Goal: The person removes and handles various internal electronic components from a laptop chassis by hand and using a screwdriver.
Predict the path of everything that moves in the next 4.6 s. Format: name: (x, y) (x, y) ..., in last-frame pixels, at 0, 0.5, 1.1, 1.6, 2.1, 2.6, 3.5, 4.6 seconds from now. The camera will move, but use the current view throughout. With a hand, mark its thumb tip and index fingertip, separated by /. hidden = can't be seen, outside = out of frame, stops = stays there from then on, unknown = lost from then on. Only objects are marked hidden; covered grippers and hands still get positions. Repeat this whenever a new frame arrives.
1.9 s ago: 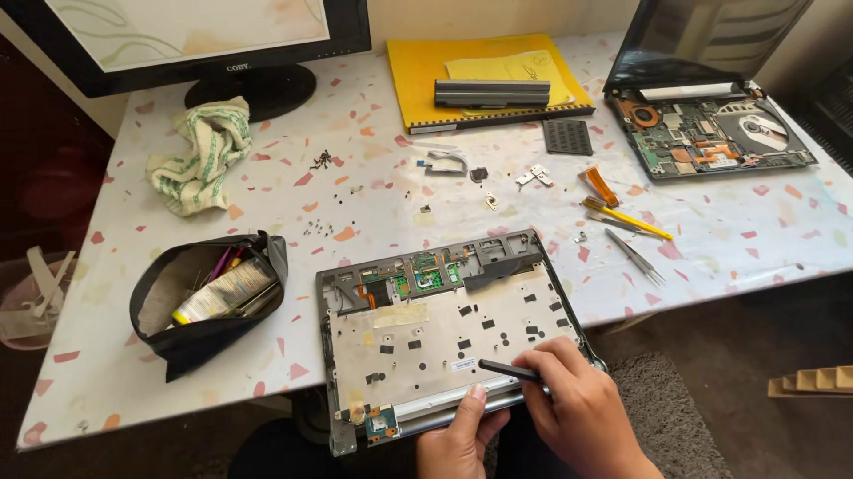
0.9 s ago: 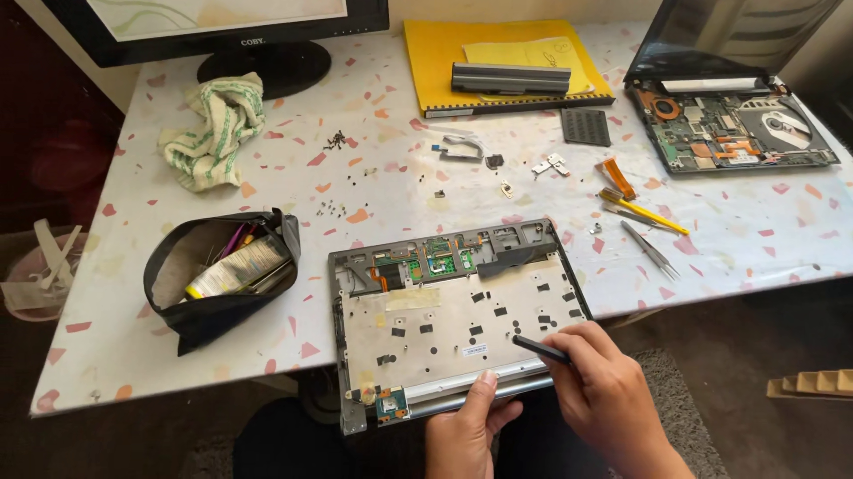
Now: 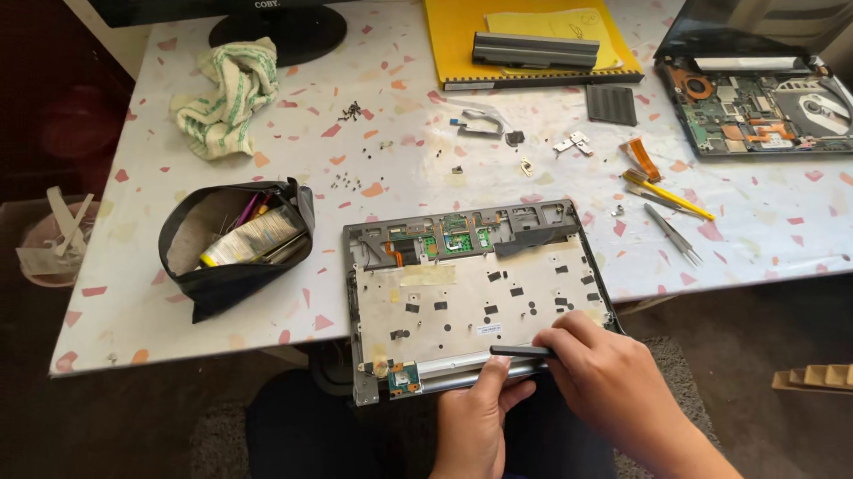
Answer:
black precision screwdriver: (525, 351) (536, 373) (541, 380) (637, 319) (607, 326) (594, 332) (572, 323) (563, 332)
left hand: (502, 356)/(503, 345) (502, 354)/(499, 338) stops
right hand: (552, 355)/(543, 342) (567, 372)/(540, 349) (571, 378)/(540, 348) (614, 339)/(605, 314) (569, 342)/(577, 327) (560, 345)/(563, 334) (588, 322)/(567, 284) (560, 346)/(565, 282)

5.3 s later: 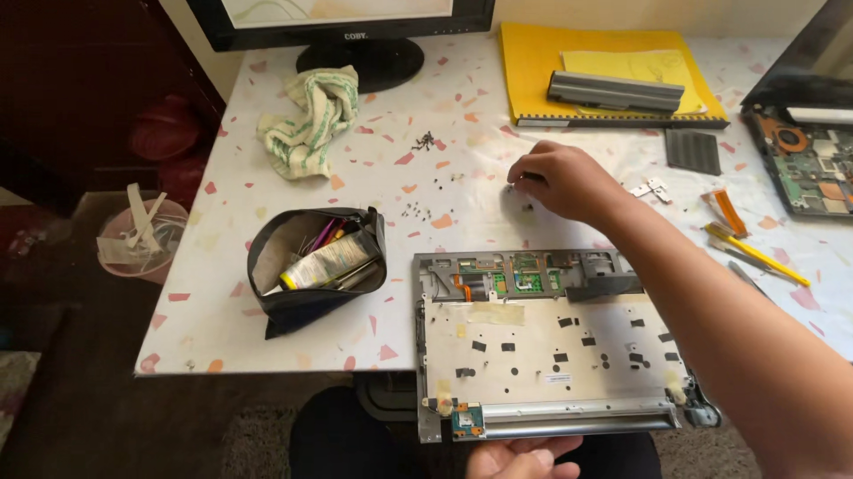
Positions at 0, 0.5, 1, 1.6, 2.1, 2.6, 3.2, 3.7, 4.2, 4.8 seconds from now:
black precision screwdriver: (530, 177) hidden hidden hidden (798, 404) (808, 420) (809, 420) (817, 445) (712, 465) (824, 394)
left hand: (547, 453)/(541, 405) (526, 461)/(526, 413) (519, 457)/(516, 407) (563, 450)/(561, 408) (625, 421)/(636, 398) (627, 418)/(635, 398) (625, 411)/(636, 398) (625, 411)/(636, 403) (628, 411)/(640, 400) (625, 411)/(627, 396)
right hand: (520, 182)/(512, 184) (523, 177)/(519, 183) (509, 182)/(508, 187) (606, 290)/(606, 298) (666, 413)/(674, 408) (679, 432)/(669, 421) (681, 438)/(670, 421) (713, 475)/(665, 414) (701, 453)/(668, 416) (818, 410)/outside

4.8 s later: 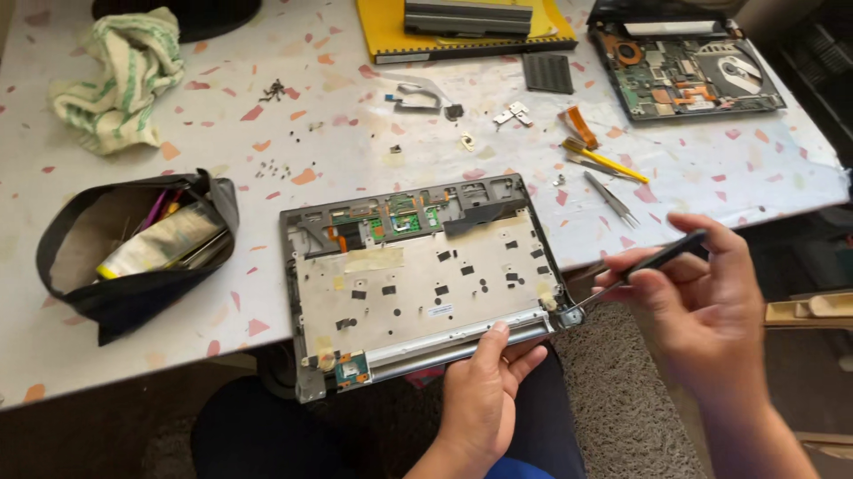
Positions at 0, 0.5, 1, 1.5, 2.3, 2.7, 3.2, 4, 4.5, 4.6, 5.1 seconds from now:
black precision screwdriver: (642, 266) (598, 280) (594, 283) (595, 286) (574, 298) (577, 293) (579, 299) (444, 115) hidden hidden hidden
right hand: (639, 282)/(675, 226) (591, 297)/(624, 238) (589, 299)/(619, 247) (588, 302)/(618, 251) (575, 305)/(585, 263) (580, 304)/(577, 258) (573, 309)/(576, 264) (374, 133)/(371, 129) (361, 134)/(370, 137) (358, 138)/(366, 143) (457, 341)/(453, 334)

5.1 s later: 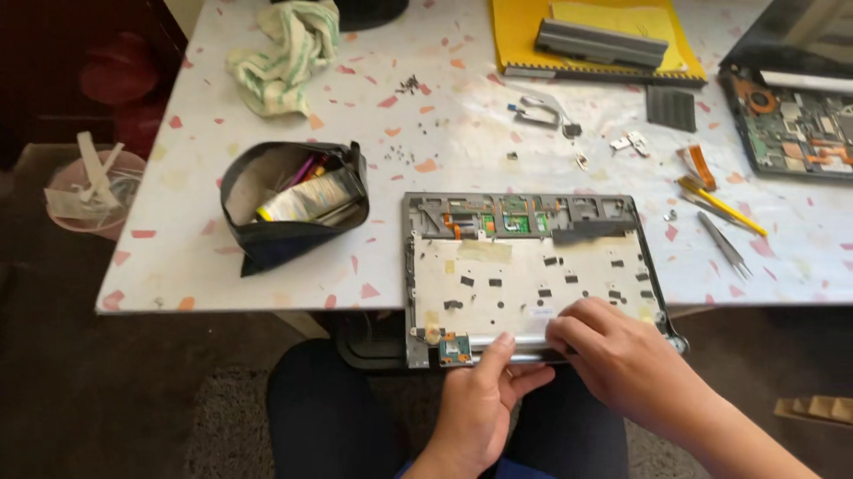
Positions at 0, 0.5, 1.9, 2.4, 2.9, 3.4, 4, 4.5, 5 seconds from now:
black precision screwdriver: hidden hidden (669, 316) (633, 319) (621, 316) (614, 339) (615, 345) (598, 332) (598, 323)
left hand: (509, 337)/(522, 323) (508, 336)/(518, 321) (511, 335)/(511, 317) (511, 335)/(509, 316) (511, 334)/(511, 316) (511, 335)/(512, 320) (544, 340)/(523, 312) stops
right hand: (559, 344)/(556, 336) (584, 353)/(557, 339) (642, 334)/(710, 257) (617, 328)/(652, 273) (611, 326)/(644, 271) (603, 351)/(630, 305) (605, 359)/(628, 304) (594, 344)/(598, 299) (609, 326)/(598, 285)

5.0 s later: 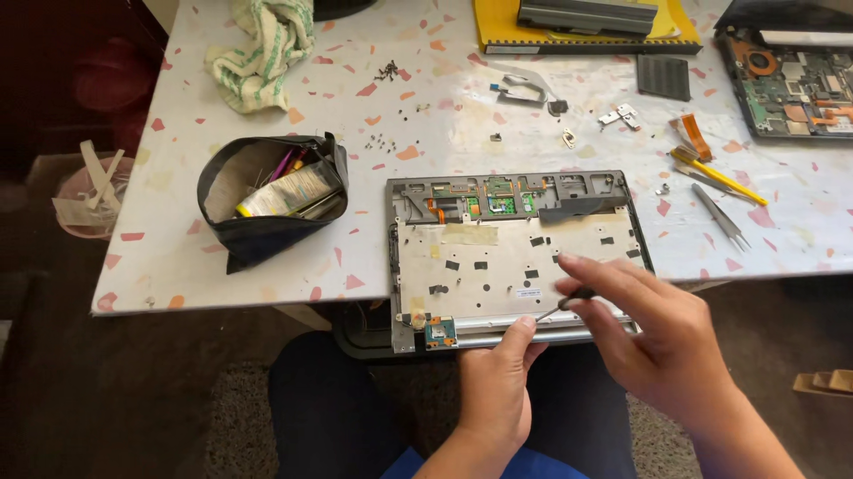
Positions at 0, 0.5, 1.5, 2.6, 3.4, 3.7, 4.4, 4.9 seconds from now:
gray laptop chassis panel: (517, 259) (517, 259) (517, 310) (484, 281) (505, 272) stops
black precision screwdriver: (569, 301) (570, 301) hidden hidden hidden hidden hidden (620, 224)
left hand: (530, 318)/(511, 290) (529, 319)/(512, 290) (493, 360)/(474, 321) (527, 180)/(533, 189) (566, 221)/(561, 210) (569, 214)/(567, 203) (552, 195)/(587, 193) (572, 190)/(581, 191)
right hand: (581, 304)/(567, 262) (570, 304)/(563, 268) (594, 201)/(576, 197) (465, 369)/(443, 390) unknown

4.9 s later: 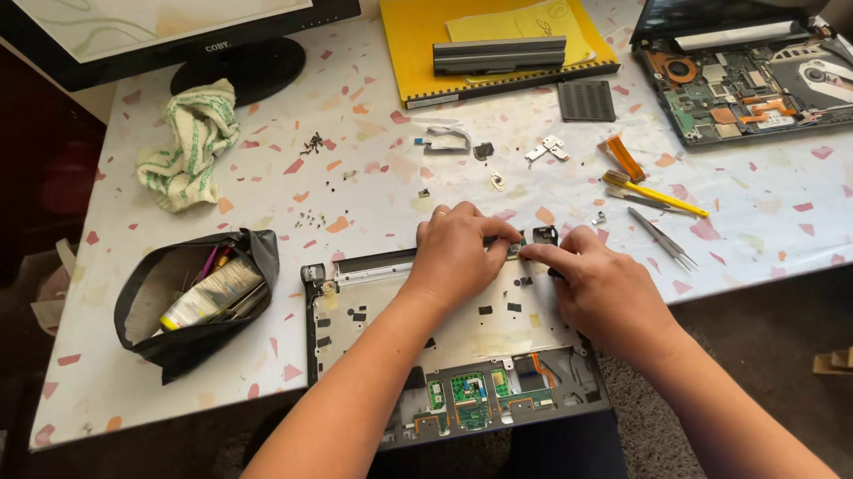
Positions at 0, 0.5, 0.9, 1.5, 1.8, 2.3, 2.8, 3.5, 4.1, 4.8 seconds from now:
black precision screwdriver: (556, 273) (553, 191) (575, 201) (612, 218) (602, 227) (579, 237) (570, 231) (558, 222) (551, 220) (551, 214)
small metal bracket: (497, 181) (497, 181) (497, 184) (565, 238) (557, 242) (542, 237) (513, 247) (516, 238) stops
left hand: (504, 243)/(514, 242) (503, 245)/(496, 242) (503, 246)/(490, 241) (503, 243)/(495, 239) (503, 241)/(499, 237) (481, 236)/(496, 226) (479, 240)/(498, 232) (505, 244)/(510, 247) (499, 240)/(510, 236) (503, 230)/(503, 236)
right hand: (564, 274)/(527, 254) (540, 199)/(528, 187) (502, 179)/(498, 170) (572, 236)/(567, 225) (567, 241)/(560, 237) (552, 245)/(546, 239) (535, 256)/(534, 254) (530, 233)/(523, 223) (521, 235)/(515, 233) (526, 240)/(527, 227)

